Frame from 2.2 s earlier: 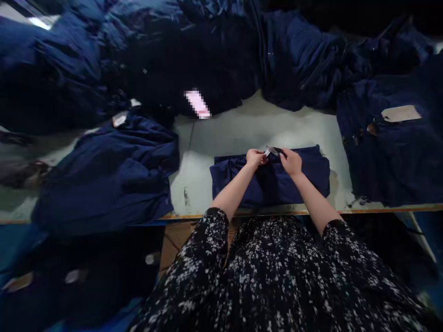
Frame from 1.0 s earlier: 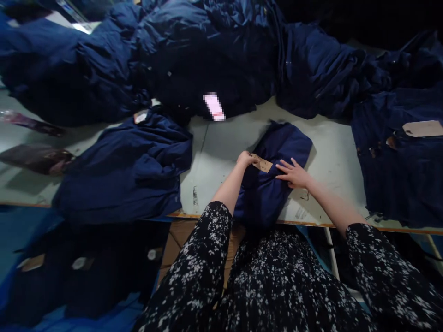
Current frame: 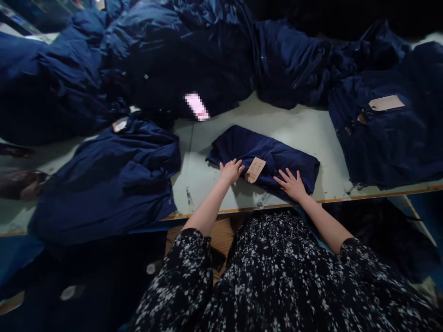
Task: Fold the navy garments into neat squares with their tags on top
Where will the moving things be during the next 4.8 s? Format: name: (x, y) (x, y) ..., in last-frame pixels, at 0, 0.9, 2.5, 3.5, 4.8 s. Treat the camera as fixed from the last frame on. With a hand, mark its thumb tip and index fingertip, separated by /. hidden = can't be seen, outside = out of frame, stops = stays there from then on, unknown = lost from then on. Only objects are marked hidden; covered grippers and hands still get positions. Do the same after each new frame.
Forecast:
navy garment with brown tag: (264, 162) (265, 164) (371, 117) (385, 132) (372, 139)
left hand: (243, 166)/(243, 161) (229, 161)/(223, 160) (346, 57)/(350, 45) (400, 114)/(398, 98) (262, 137)/(262, 119)
right hand: (281, 187)/(273, 177) (302, 160)/(308, 158) outside (396, 149)/(414, 133) (282, 136)/(277, 121)

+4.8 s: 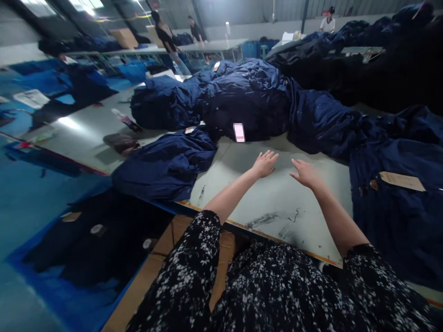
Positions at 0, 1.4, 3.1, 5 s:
navy long-sleeved garment with tag: (167, 166) (163, 161) (248, 178) (268, 185)
left hand: (273, 169)/(278, 155) (207, 163)/(201, 157) (247, 175)/(252, 171) (266, 178)/(267, 174)
right hand: (291, 174)/(291, 160) (251, 184)/(250, 178) (302, 176)/(304, 174) (290, 183)/(286, 178)

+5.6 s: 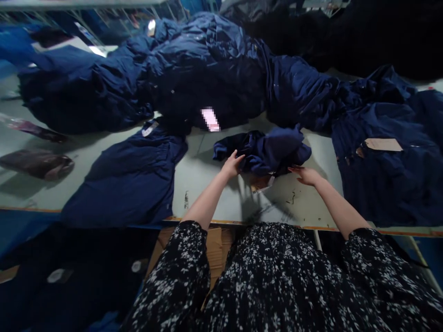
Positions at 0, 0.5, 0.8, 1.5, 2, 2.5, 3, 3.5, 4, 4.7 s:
navy long-sleeved garment with tag: (269, 152) (268, 155) (269, 163) (268, 170) (261, 180) (266, 184) (265, 175) (262, 183) (265, 182) (267, 172)
left hand: (240, 170)/(244, 157) (267, 173)/(264, 157) (261, 170)/(260, 161) (236, 167)/(239, 156) (240, 170)/(238, 161) (253, 151)/(251, 150) (238, 137)/(238, 136) (223, 173)/(229, 162) (230, 176)/(235, 174) (210, 140)/(217, 141)
right hand: (298, 179)/(288, 170) (278, 165)/(276, 143) (275, 196)/(268, 189) (296, 171)/(297, 157) (282, 172)/(281, 159) (289, 158)/(287, 159) (300, 149)/(296, 145) (303, 172)/(298, 170) (302, 168)/(306, 167) (330, 141)/(329, 139)

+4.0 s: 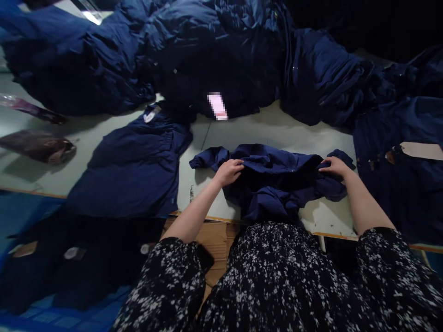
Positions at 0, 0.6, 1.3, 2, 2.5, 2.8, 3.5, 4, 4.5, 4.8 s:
navy long-sleeved garment with tag: (276, 180) (280, 171) (280, 169) (281, 149) (277, 169) (281, 169) stops
left hand: (238, 171)/(244, 169) (218, 132)/(225, 133) (219, 133)/(209, 132) (190, 83)/(193, 89) unknown
right hand: (317, 167)/(320, 166) (355, 140)/(356, 138) (358, 125)/(363, 123) (367, 98)/(367, 93) (317, 115)/(317, 106) (304, 145)/(303, 135) (296, 170)/(293, 161) (294, 189)/(287, 179) (279, 201)/(274, 196) (263, 192)/(258, 185)

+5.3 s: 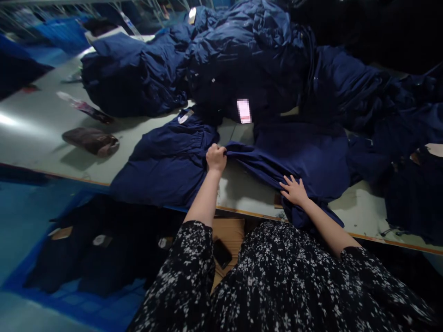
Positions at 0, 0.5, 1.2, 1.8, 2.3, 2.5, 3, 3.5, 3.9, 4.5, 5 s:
navy long-sleeved garment with tag: (301, 164) (301, 162) (300, 163) (299, 164) (297, 162) (294, 166) (292, 163) stops
left hand: (224, 155)/(228, 151) (248, 165)/(245, 168) (232, 166)/(228, 163) (233, 148)/(229, 148) (255, 174)/(255, 161) (267, 176)/(262, 164) (276, 180)/(271, 167) (309, 177)/(308, 167) (315, 181)/(318, 171) (313, 180)/(316, 170) (319, 179)/(320, 174)
right hand: (281, 191)/(279, 184) (264, 185)/(262, 186) (276, 170)/(273, 167) (277, 155)/(276, 147) (275, 174)/(271, 163) (288, 178)/(284, 169) (316, 187)/(315, 177) (326, 185)/(322, 178) (372, 170)/(371, 168) (366, 147)/(366, 148) (366, 155)/(366, 148)

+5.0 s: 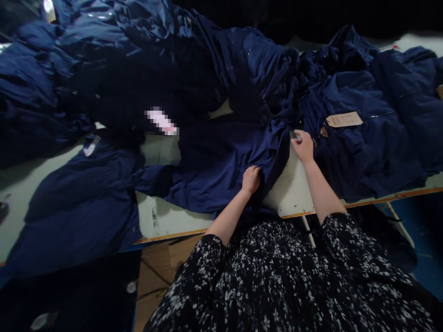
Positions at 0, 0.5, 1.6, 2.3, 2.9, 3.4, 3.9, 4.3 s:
navy long-sleeved garment with tag: (225, 166) (222, 166) (224, 163) (221, 166) (224, 165) (243, 164) stops
left hand: (259, 175)/(261, 169) (261, 175)/(265, 172) (271, 186)/(275, 177) (268, 170)/(267, 172) (261, 161)/(262, 163) (264, 113)/(263, 109) (245, 97)/(244, 99) (241, 95)/(243, 95)
right hand: (290, 142)/(291, 134) (268, 172)/(273, 175) (286, 178)/(292, 179) (272, 173)/(278, 176) (278, 181)/(280, 178) (280, 184)/(282, 186) (279, 182)/(284, 187) (283, 185)/(291, 191)

